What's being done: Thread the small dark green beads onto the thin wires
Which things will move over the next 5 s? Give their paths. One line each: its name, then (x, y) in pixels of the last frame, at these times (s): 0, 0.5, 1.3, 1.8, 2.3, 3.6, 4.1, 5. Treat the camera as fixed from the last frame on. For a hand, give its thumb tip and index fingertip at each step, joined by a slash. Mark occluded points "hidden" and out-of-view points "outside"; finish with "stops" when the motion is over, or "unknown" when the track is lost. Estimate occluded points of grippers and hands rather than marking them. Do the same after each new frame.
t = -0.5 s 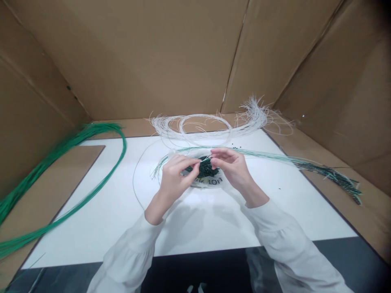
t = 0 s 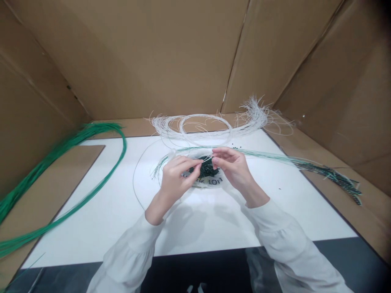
small dark green bead: hidden hidden (213, 158) (213, 158) (214, 158) (213, 158) (212, 162) (203, 169)
right hand: (213, 160)/(213, 152) (213, 160)/(213, 152) (213, 160)/(213, 157) (214, 160)/(215, 156) (214, 160)/(214, 156) (214, 160)/(213, 156) (214, 164)/(214, 161) (203, 169)/(207, 169)

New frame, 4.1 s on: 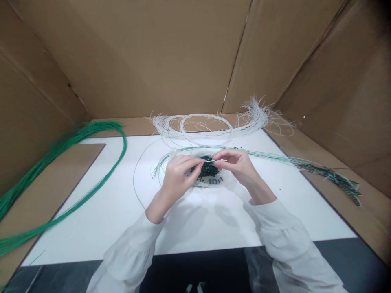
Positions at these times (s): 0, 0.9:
small dark green bead: (213, 161) (203, 169)
right hand: (214, 164)/(214, 161) (204, 168)/(208, 169)

